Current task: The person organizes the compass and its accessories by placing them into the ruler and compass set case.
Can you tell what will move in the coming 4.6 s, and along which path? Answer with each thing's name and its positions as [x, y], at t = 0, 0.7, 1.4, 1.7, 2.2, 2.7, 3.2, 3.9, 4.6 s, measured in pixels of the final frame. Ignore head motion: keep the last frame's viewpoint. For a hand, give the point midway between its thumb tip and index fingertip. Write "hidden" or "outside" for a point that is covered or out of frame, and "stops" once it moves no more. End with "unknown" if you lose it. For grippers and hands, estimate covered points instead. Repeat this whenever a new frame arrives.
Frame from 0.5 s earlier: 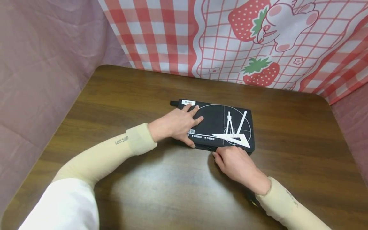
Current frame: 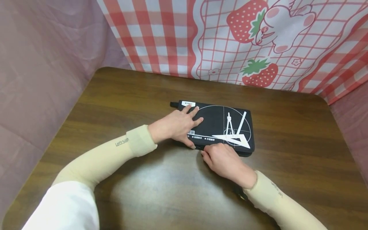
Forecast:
right hand: [208, 155] [215, 149] [222, 143] stops

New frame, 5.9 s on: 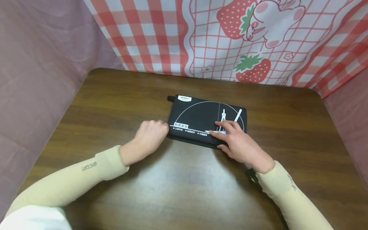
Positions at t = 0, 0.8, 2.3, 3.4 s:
left hand: [163, 130] [168, 116] [177, 98] unknown

